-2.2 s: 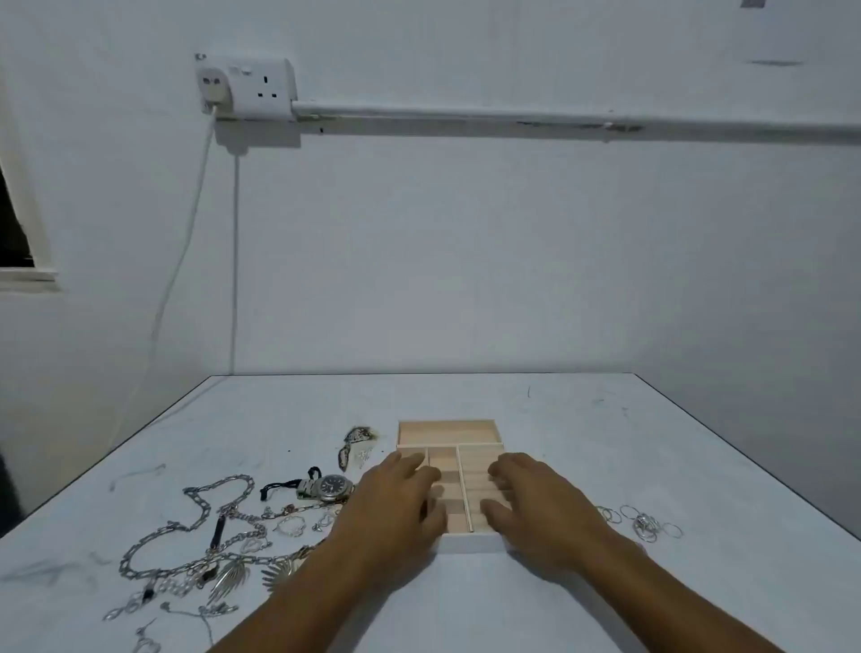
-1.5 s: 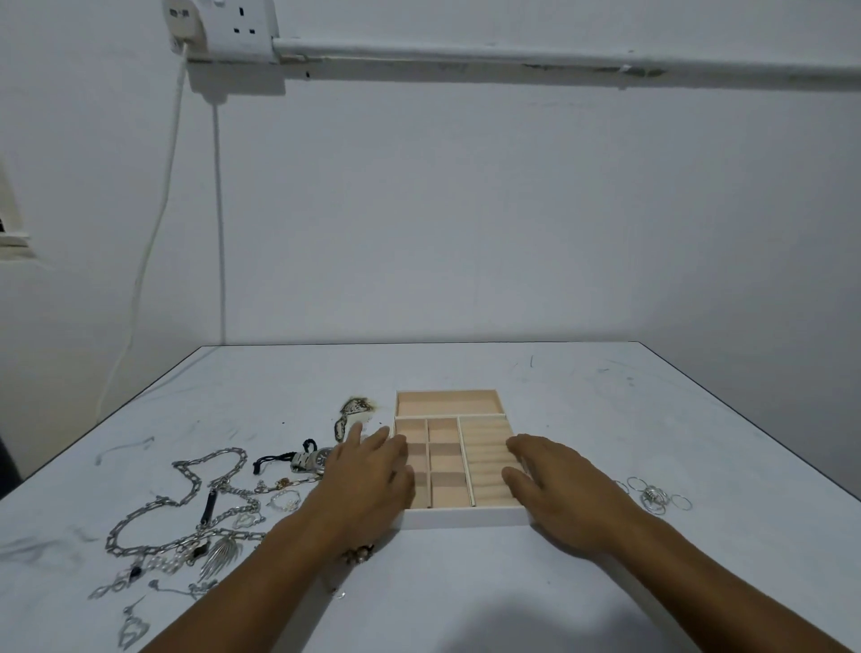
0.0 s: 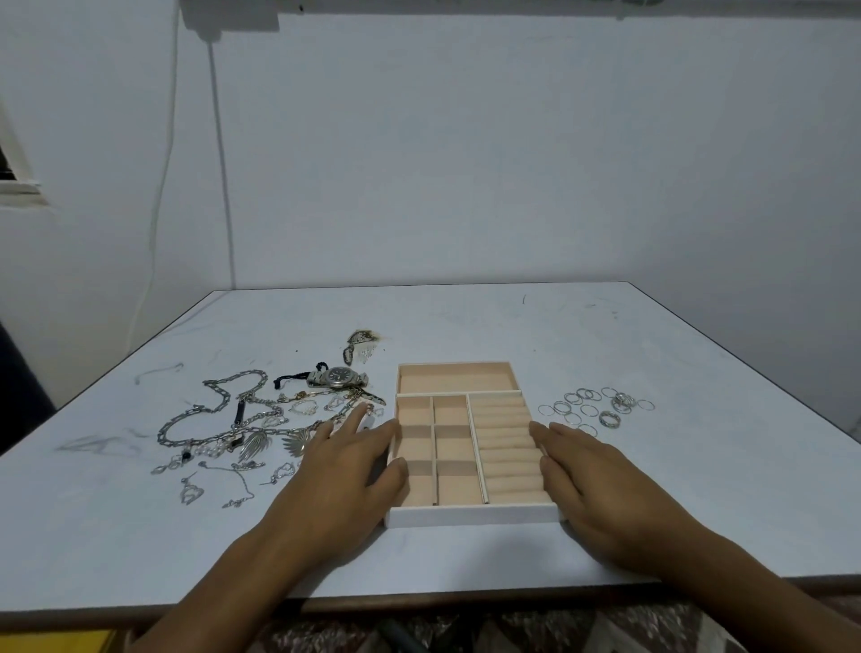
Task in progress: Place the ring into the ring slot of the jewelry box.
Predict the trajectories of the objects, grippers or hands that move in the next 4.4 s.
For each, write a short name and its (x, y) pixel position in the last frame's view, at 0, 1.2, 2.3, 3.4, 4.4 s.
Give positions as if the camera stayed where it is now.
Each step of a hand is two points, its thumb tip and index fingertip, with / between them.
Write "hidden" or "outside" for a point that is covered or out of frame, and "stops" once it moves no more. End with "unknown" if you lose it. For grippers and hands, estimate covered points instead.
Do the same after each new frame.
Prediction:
left hand: (398, 444)/(399, 433) (543, 404)/(537, 382) (538, 410)/(539, 401) (540, 411)/(543, 403) (552, 405)/(541, 398)
right hand: (544, 452)/(526, 413) (571, 431)/(558, 421) (564, 417)/(578, 419) (570, 413)/(588, 414) (574, 407)/(582, 412)

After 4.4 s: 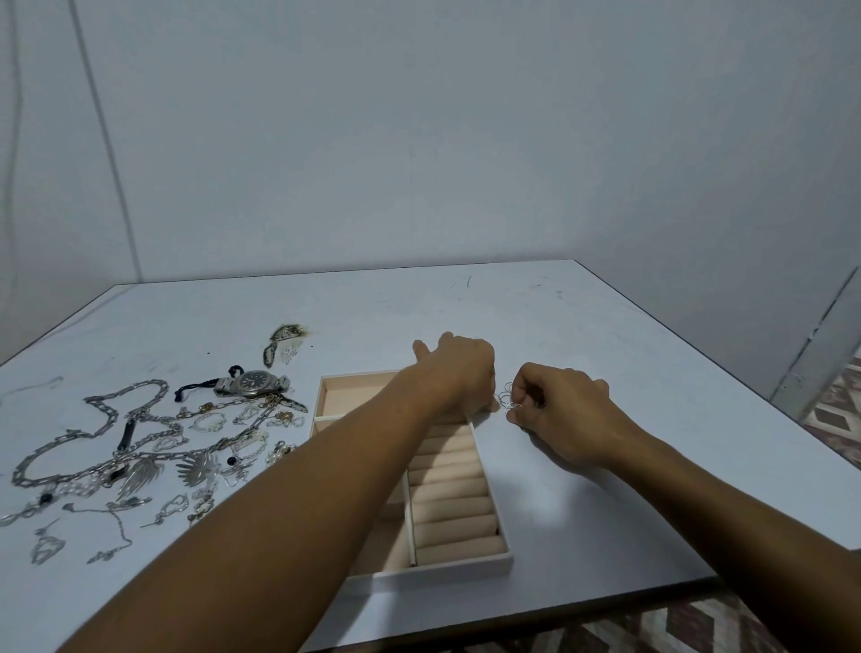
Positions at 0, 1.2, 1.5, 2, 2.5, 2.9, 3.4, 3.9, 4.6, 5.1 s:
thin silver ring: hidden (462, 413) (458, 414) (455, 417) (456, 417) (448, 416) (434, 416) stops
left hand: (493, 397)/(482, 389) (418, 411)/(416, 410) (418, 414)/(422, 413) (395, 410)/(428, 413) (397, 411)/(433, 410) (400, 413)/(431, 408) (374, 398)/(403, 388) (381, 394)/(406, 372) (379, 397)/(404, 373) (396, 391)/(419, 371)
right hand: (514, 399)/(521, 404) (464, 406)/(463, 407) (462, 406)/(461, 406) (458, 412)/(457, 413) (460, 410)/(458, 413) (450, 409)/(449, 412) (439, 405)/(434, 412) (435, 405)/(431, 417) (441, 415)/(417, 410) (478, 391)/(458, 383)

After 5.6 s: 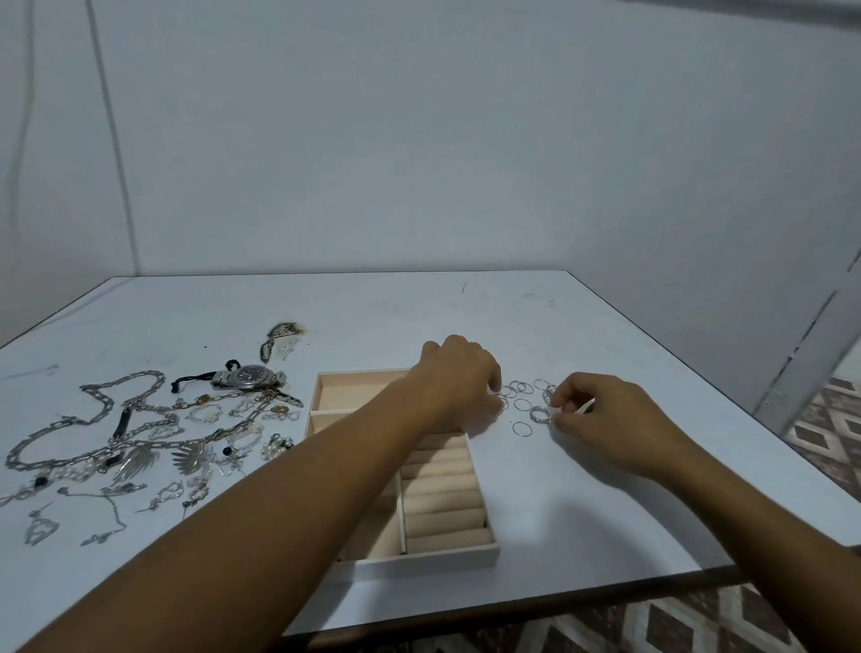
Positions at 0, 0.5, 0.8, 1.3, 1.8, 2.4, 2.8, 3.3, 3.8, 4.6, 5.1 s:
thin silver ring: (522, 429) (522, 429) (522, 428) (523, 424) (518, 417) (461, 414) (447, 413) stops
thin silver ring: hidden hidden hidden hidden (483, 388) (384, 409) (389, 416) (394, 422) (402, 424) (408, 430) (409, 430)
left hand: (501, 394)/(497, 385) (510, 396)/(495, 387) (511, 396)/(499, 388) (511, 396)/(504, 387) (491, 381)/(485, 378) (377, 395)/(389, 396) (384, 406)/(393, 405) (386, 410)/(398, 409) (391, 411)/(403, 412) (406, 420)/(415, 420) (396, 417)/(418, 411)
right hand: (558, 415)/(553, 413) (517, 422)/(522, 420) (516, 423)/(523, 426) (520, 425)/(530, 422) (526, 417)/(534, 416) (463, 406)/(456, 409) (449, 405)/(444, 410) (458, 409)/(440, 412) (452, 407)/(436, 410) (469, 412)/(448, 419) (476, 410)/(452, 418)

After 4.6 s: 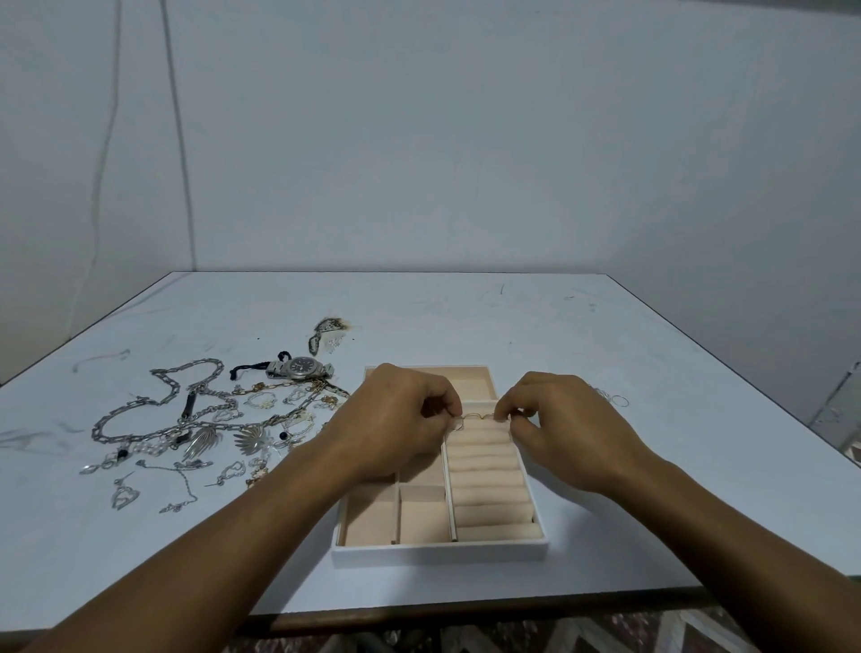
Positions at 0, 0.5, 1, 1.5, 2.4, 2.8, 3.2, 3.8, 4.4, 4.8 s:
thin silver ring: hidden hidden hidden hidden hidden hidden hidden (466, 402) (469, 421) (468, 422)
thin silver ring: hidden hidden hidden hidden hidden (618, 405) (627, 404) (549, 407) (501, 411) (497, 411)
left hand: (453, 415)/(462, 416) (443, 411)/(463, 406) (437, 412)/(467, 414) (460, 396)/(481, 383) (536, 386)/(541, 381) (540, 396)/(537, 384) (533, 384)/(543, 386) (463, 395)/(469, 397) (476, 412)/(476, 413) (472, 416)/(473, 413)
right hand: (514, 411)/(492, 416) (521, 409)/(497, 415) (521, 408)/(497, 413) (558, 383)/(539, 383) (614, 396)/(615, 399) (617, 398)/(625, 402) (633, 402)/(634, 402) (566, 411)/(561, 411) (516, 402)/(506, 408) (509, 404)/(500, 407)

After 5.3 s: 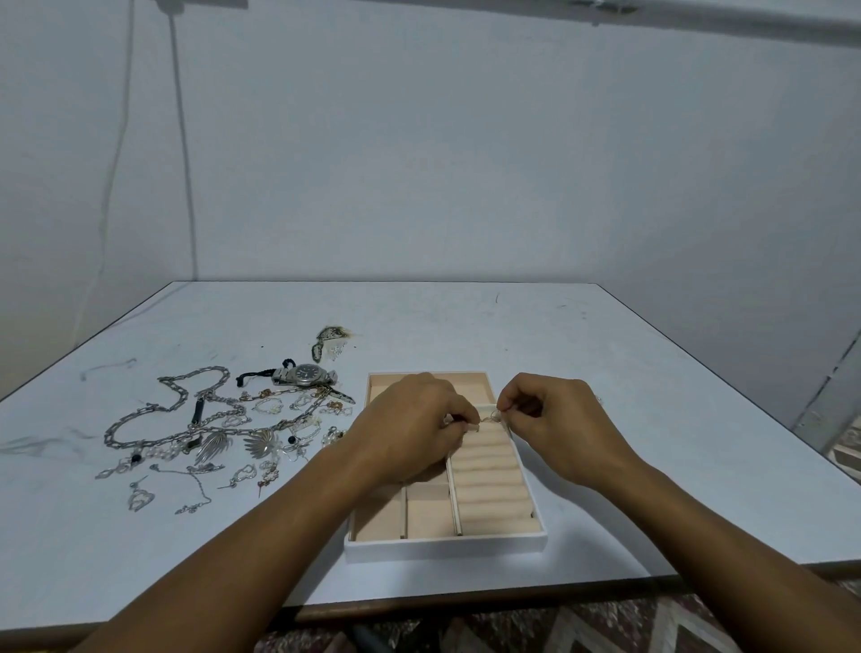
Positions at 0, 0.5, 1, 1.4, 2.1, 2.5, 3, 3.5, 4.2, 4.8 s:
thin silver ring: (540, 406) (540, 406) (540, 406) (540, 406) (540, 406) (540, 406) (541, 407) (524, 384) (470, 396) (454, 421)
thin silver ring: hidden hidden hidden hidden hidden hidden hidden hidden (548, 398) (499, 419)
left hand: (471, 418)/(483, 416) (484, 430)/(493, 429) (492, 434)/(486, 432) (454, 404)/(455, 406) (461, 388)/(463, 391) (533, 393)/(533, 387) (541, 400)/(537, 393) (526, 378)/(522, 374) (465, 374)/(475, 379) (457, 404)/(459, 406)
right hand: (511, 411)/(500, 415) (512, 412)/(503, 415) (510, 413)/(501, 418) (501, 417)/(493, 425) (503, 429)/(483, 432) (588, 395)/(577, 394) (581, 408)/(573, 413) (560, 400)/(574, 409) (559, 403)/(558, 403) (507, 410)/(505, 414)

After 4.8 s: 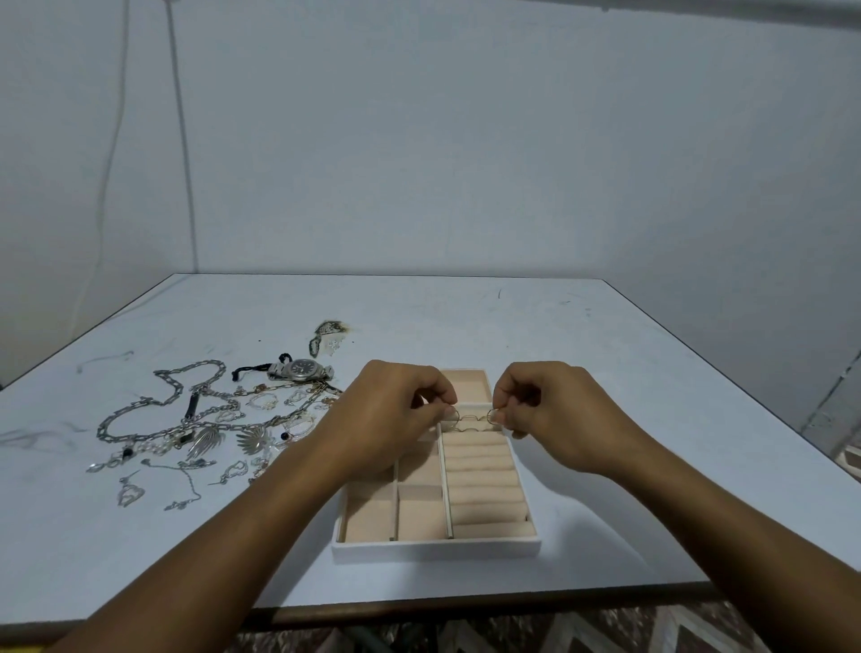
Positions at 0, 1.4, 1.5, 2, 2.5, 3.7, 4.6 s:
thin silver ring: (448, 420) (455, 443) (455, 443) (455, 443) (455, 443) hidden hidden
thin silver ring: (495, 419) (492, 428) (490, 428) (479, 436) (471, 442) (472, 443) hidden
left hand: (452, 403)/(454, 405) (451, 437)/(470, 437) (449, 440)/(471, 438) (435, 430)/(466, 423) (434, 420)/(457, 411) (458, 403)/(477, 396) (554, 387)/(539, 379)
right hand: (504, 409)/(501, 413) (509, 419)/(491, 424) (507, 419)/(491, 422) (492, 425)/(481, 430) (483, 431)/(469, 442) (534, 399)/(511, 397) (570, 385)/(565, 377)

